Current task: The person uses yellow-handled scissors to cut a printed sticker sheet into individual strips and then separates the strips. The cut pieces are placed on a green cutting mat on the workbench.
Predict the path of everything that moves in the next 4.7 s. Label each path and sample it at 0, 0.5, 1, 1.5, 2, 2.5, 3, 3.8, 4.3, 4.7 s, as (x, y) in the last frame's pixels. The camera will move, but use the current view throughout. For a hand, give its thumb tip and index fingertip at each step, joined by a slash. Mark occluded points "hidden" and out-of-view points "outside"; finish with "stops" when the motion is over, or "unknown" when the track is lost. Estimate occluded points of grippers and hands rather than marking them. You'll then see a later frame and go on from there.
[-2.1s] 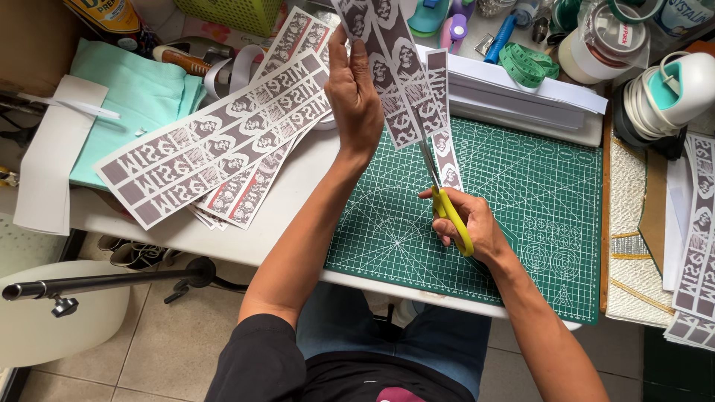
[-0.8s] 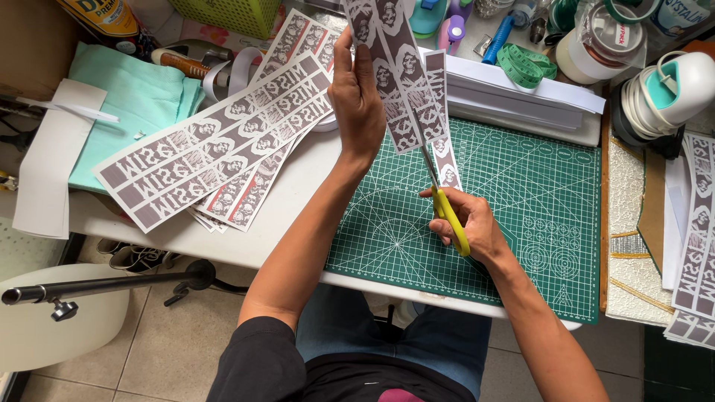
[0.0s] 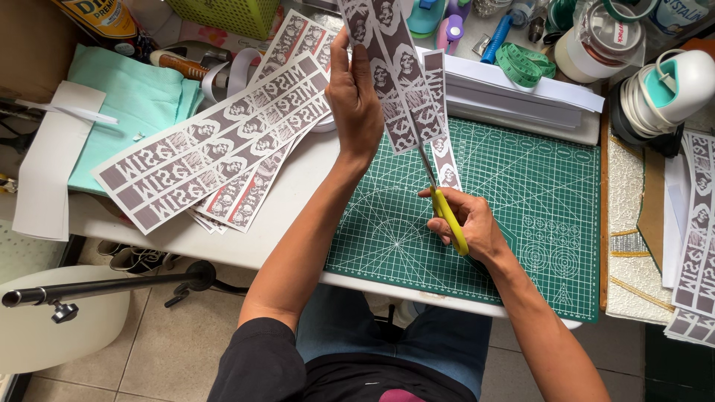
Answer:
printed sticker strip: (389, 65) (387, 64) (388, 62) (389, 62) (396, 67) (405, 71) (405, 71) (416, 75) (418, 75) (426, 80)
left hand: (364, 55)/(362, 27) (361, 54)/(360, 25) (363, 54)/(363, 27) (363, 54)/(363, 27) (374, 61)/(373, 34) (381, 67)/(382, 42) (386, 71)/(387, 45) (399, 77)/(402, 51) (403, 79)/(405, 53) (410, 82)/(410, 55)

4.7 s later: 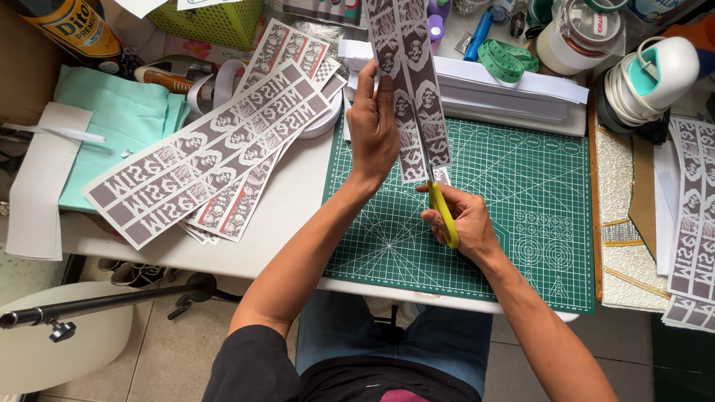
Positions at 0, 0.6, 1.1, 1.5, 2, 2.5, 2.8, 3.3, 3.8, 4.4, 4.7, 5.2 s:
yellow-handled scissors: (433, 185) (436, 184) (437, 182) (436, 181) (439, 182) (442, 180) (444, 180) (444, 180) (448, 178) (452, 177) stops
printed sticker strip: (407, 80) (412, 84) (417, 86) (416, 86) (421, 89) (427, 92) (431, 95) (431, 95) (435, 96) (442, 100) stops
left hand: (391, 83)/(389, 57) (398, 89)/(401, 63) (404, 95)/(409, 69) (404, 95)/(410, 72) (411, 99)/(418, 77) (417, 104)/(425, 83) (423, 108)/(431, 88) (423, 110)/(432, 92) (429, 114)/(436, 96) (436, 121)/(443, 103) (439, 126)/(447, 111) (441, 127)/(448, 113)
right hand: (420, 215)/(417, 191) (424, 214)/(422, 204) (424, 210)/(424, 206) (425, 210)/(422, 191) (428, 210)/(423, 191) (429, 208)/(424, 190) (431, 204)/(428, 193) (432, 205)/(427, 185) (435, 203)/(430, 192) (438, 201)/(432, 198) stops

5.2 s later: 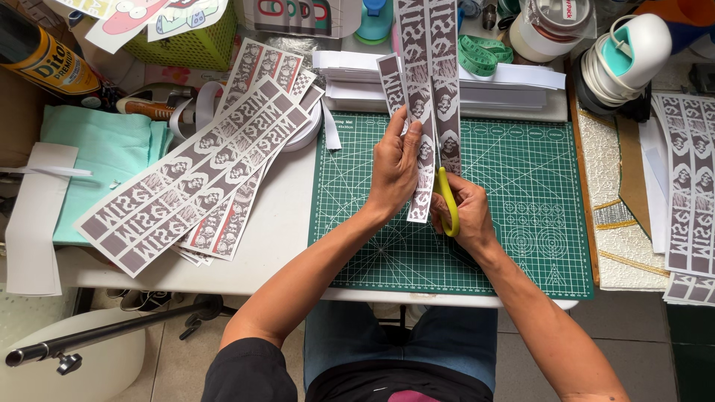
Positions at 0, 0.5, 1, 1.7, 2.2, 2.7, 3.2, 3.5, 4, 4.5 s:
yellow-handled scissors: (441, 172) (430, 187) (427, 185) (428, 182) (431, 180) (429, 178) (433, 178) (437, 177) (443, 194) (429, 182)
printed sticker strip: (422, 103) (390, 125) (389, 125) (396, 129) (402, 134) (403, 135) (407, 139) (415, 147) (415, 150) (408, 163)
left hand: (420, 126)/(427, 111) (371, 90)/(381, 115) (378, 91)/(384, 112) (389, 94)/(394, 115) (396, 99)/(401, 117) (400, 101)/(404, 119) (405, 106)/(410, 122) (412, 111)/(416, 128) (408, 108)/(416, 117) (395, 96)/(406, 100)
right hand: (428, 195)/(425, 195) (418, 210)/(410, 186) (419, 207)/(410, 189) (418, 204)/(411, 194) (422, 202)/(415, 198) (421, 202)/(413, 194) (422, 200)/(415, 193) (427, 200)/(418, 193) (423, 203)/(417, 186) (422, 207)/(414, 194)

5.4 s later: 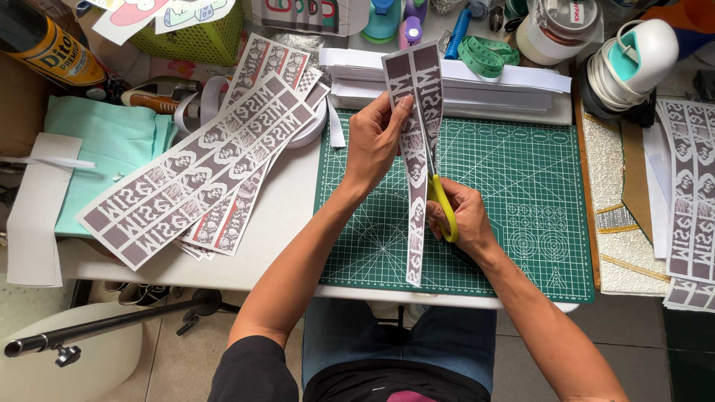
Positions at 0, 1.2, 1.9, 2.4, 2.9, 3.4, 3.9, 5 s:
yellow-handled scissors: (433, 179) (444, 175) (449, 176) (451, 176) (453, 174) (454, 172) (496, 169) (495, 245)
printed sticker strip: (414, 165) (424, 178) (431, 177) (432, 176) (432, 181) (432, 181) (393, 144) (402, 151)
printed sticker strip: hidden hidden (446, 123) (445, 129) (449, 134) (447, 132) (410, 137) (416, 162)
left hand: (410, 102)/(419, 110) (424, 116)/(431, 125) (431, 122)/(437, 132) (431, 122)/(437, 132) (434, 127)/(438, 136) (434, 126)/(438, 137) (381, 91)/(391, 99) (385, 102)/(384, 98)
right hand: (426, 206)/(417, 197) (431, 198)/(424, 189) (434, 195)/(426, 180) (433, 195)/(427, 177) (433, 194)/(427, 180) (434, 192)/(427, 180) (451, 180)/(460, 159) (421, 138)/(429, 134)

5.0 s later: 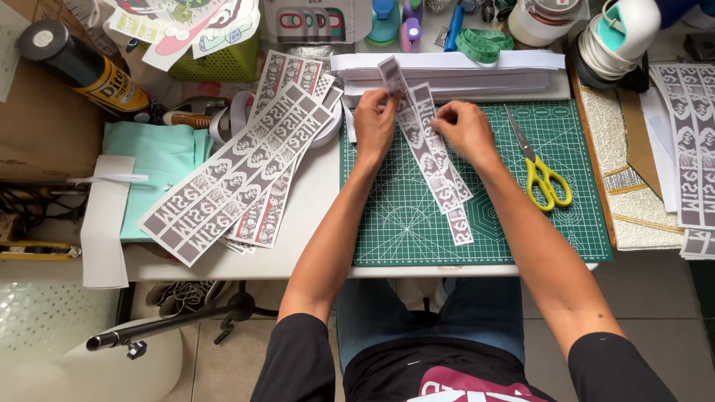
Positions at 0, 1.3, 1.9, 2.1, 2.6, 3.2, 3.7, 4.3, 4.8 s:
printed sticker strip: (418, 136) (412, 145) (420, 143) (448, 126) (451, 131) (449, 183) stops
printed sticker strip: (431, 145) (440, 164) (440, 153) (460, 124) (483, 172) (449, 189) (449, 191) (455, 201) (450, 196)
printed sticker strip: (445, 163) (418, 157) (430, 156) (452, 133) (480, 164) (476, 210) (484, 220) (510, 238) (523, 261)
left hand: (398, 93)/(396, 90) (387, 88)/(395, 93) (390, 86)/(388, 77) (380, 77)/(371, 61) (410, 128)/(409, 117) (386, 190)/(387, 176) (398, 197)/(399, 175) (397, 197)/(402, 182) (391, 182)/(391, 179)
right hand: (433, 123)/(440, 119) (404, 107)/(413, 101) (410, 117)/(411, 98) (437, 105)/(429, 88) (440, 134)/(439, 120) (477, 190)/(476, 170) (487, 177)/(484, 176) (494, 188)/(496, 181) (495, 184)/(492, 177)

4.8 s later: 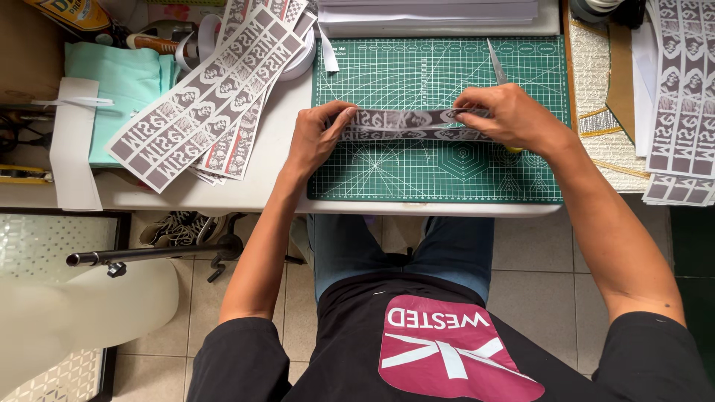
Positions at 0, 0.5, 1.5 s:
printed sticker strip: (416, 131) (413, 112) (410, 144)
left hand: (355, 112)/(357, 110) (350, 102)/(353, 105) (350, 129)/(345, 128)
right hand: (458, 117)/(457, 110) (456, 108)/(451, 98) (464, 151)/(463, 137)

